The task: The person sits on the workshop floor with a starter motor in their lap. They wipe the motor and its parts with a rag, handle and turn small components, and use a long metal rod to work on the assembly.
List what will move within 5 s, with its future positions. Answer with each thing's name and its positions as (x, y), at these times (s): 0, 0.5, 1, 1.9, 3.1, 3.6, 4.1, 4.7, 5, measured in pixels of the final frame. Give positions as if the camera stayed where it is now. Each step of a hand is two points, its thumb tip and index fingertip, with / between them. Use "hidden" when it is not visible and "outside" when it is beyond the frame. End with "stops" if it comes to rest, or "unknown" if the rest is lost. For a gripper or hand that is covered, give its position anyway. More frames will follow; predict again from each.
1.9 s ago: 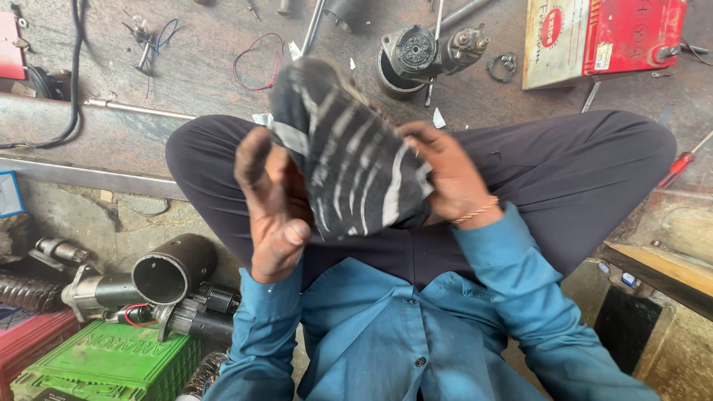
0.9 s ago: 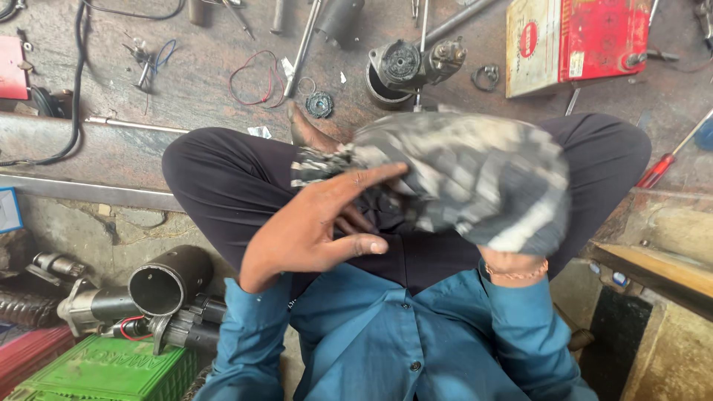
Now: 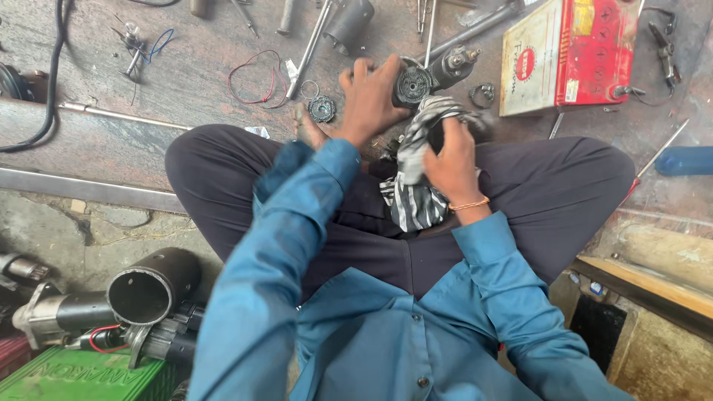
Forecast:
black and white striped rag: (423, 162) (413, 124) (414, 120) (478, 131) (440, 142) (409, 107) (412, 112) (461, 78) (468, 113)
starter motor assembly with solenoid: (429, 76) (421, 61) (416, 66) (423, 76) (383, 47) (379, 52) (376, 56) (387, 68) (389, 68)
left hand: (407, 114)/(402, 66) (388, 99)/(387, 47) (391, 98)/(392, 49) (400, 115)/(383, 51) outside/(341, 9) (385, 74)/(372, 18) (390, 66)/(375, 37) (393, 66)/(374, 39) (385, 78)/(369, 46)
right hand: (442, 143)/(441, 120) (416, 109)/(417, 96) (422, 105)/(422, 97) (545, 124)/(539, 86) (483, 96)/(477, 90) (420, 77)/(417, 42) (418, 76)/(413, 63) (509, 40)/(495, 26) (522, 68)/(506, 61)

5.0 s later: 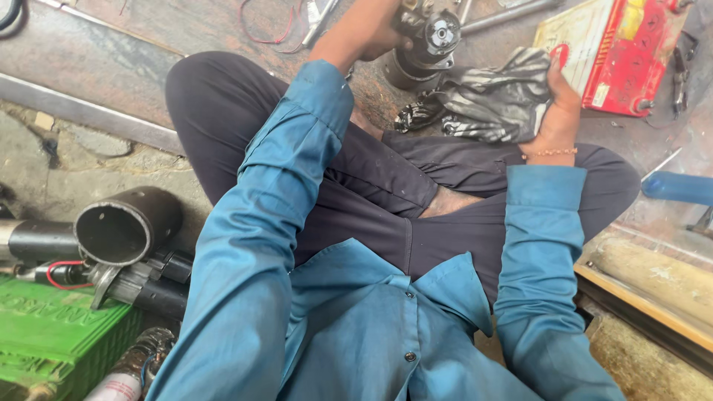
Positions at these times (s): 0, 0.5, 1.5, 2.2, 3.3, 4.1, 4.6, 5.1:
black and white striped rag: (490, 100) (456, 93) (454, 102) (523, 85) (481, 90) (434, 100) (463, 88) (509, 93)
starter motor assembly with solenoid: (430, 31) (430, 47) (430, 43) (431, 45) (432, 46) (434, 43) (439, 40) (432, 40)
left hand: (412, 46)/(402, 6) (415, 83)/(412, 23) (414, 70)/(405, 26) (417, 83)/(404, 21) (434, 88)/(401, 39) (431, 83)/(406, 48) (440, 84)/(407, 45) (426, 76)/(402, 18)
right hand: (558, 63)/(542, 53) (484, 60)/(482, 38) (505, 93)/(496, 73) (588, 62)/(579, 54) (550, 60)/(547, 39) (460, 52)/(484, 11) (493, 29)/(497, 22) (589, 71)/(562, 48)

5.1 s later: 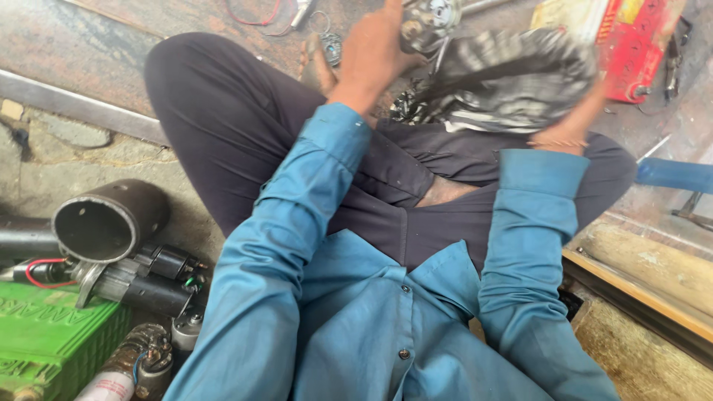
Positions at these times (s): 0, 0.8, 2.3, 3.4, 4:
black and white striped rag: (507, 80) (468, 90) (453, 77) (416, 71) (467, 74)
starter motor assembly with solenoid: (429, 22) (431, 20) (426, 19) (404, 23) (422, 17)
left hand: (422, 61)/outside (421, 58)/outside (418, 58)/outside (408, 39)/outside (408, 42)/outside
right hand: (589, 58)/(562, 33) (507, 62)/(511, 80) (487, 36)/(469, 21) (418, 36)/(418, 34) (492, 38)/(491, 28)

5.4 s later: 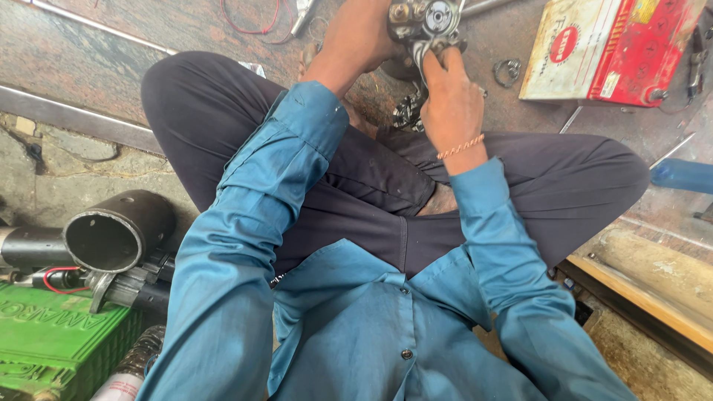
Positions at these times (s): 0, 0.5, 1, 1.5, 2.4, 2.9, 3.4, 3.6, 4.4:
black and white striped rag: (421, 78) (425, 76) (440, 96) (415, 97) (445, 95) (423, 87) (425, 94) (429, 94) (418, 92)
starter motor assembly with solenoid: (426, 20) (417, 35) (425, 35) (425, 38) (424, 43) (417, 37) (426, 35) (428, 33) (428, 28)
left hand: (403, 55)/(391, 14) (411, 56)/(387, 40) (415, 54)/(392, 35) unknown
right hand: (438, 85)/(427, 56) (439, 98)/(427, 77) (443, 95)/(443, 68) (472, 62)/(423, 70) (506, 74)/(506, 76) (463, 54)/(465, 27) (467, 61)/(462, 44) (473, 74)/(476, 56) (453, 68)/(461, 58)

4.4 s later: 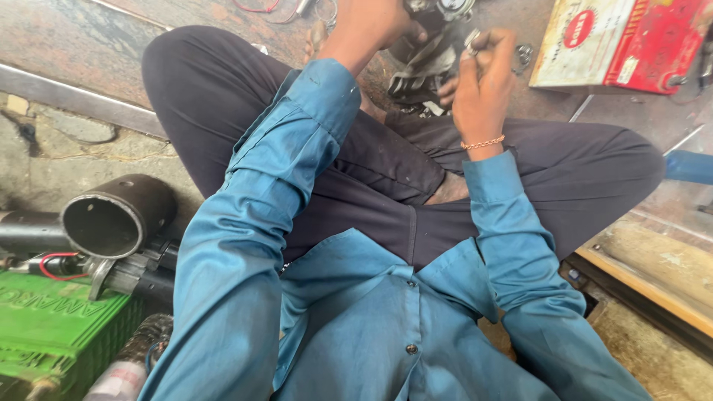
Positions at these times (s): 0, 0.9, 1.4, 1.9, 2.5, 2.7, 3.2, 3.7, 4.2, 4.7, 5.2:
black and white striped rag: (429, 76) (430, 72) (417, 75) (423, 83) (438, 82) (427, 83) (438, 60) (427, 67) (448, 65) (459, 54) (440, 76)
starter motor assembly with solenoid: (440, 10) (434, 4) (435, 6) (439, 3) (426, 13) (425, 5) outside outside outside outside outside
left hand: (423, 36)/(395, 26) (414, 38)/(391, 20) (417, 39)/(393, 23) (420, 36)/(396, 8) (417, 39)/(390, 20) (417, 37)/(393, 10) (416, 34)/outside (414, 27)/outside stops
right hand: (467, 51)/(476, 41) (461, 26)/(474, 19) (447, 27)/(452, 6) (443, 75)/(442, 65) (481, 27)/(481, 4) (455, 30)/outside (468, 33)/(450, 8) (445, 0)/outside outside outside (453, 7)/outside

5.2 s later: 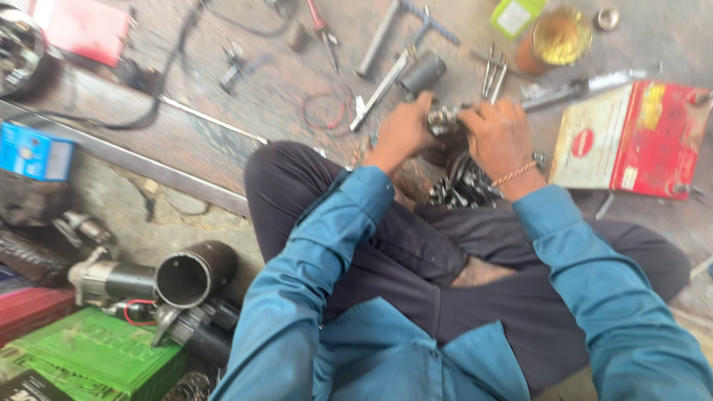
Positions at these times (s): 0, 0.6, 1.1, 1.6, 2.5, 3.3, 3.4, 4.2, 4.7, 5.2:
black and white striped rag: (462, 178) (467, 170) (464, 175) (462, 181) (486, 160) (455, 179) (455, 175) (460, 176) stops
starter motor assembly with solenoid: (446, 120) (441, 119) (439, 118) (431, 122) (451, 123) (439, 122) (438, 121) (439, 122) (457, 121) (453, 122)
right hand: (470, 130)/(461, 116) (462, 130)/(458, 111) (470, 129)/(462, 118) (457, 132)/(454, 113) (518, 101)/(527, 87) (469, 122)/(464, 110) (470, 123)/(463, 112) (467, 120)/(461, 111) (475, 137)/(472, 128) (469, 127)/(467, 112)

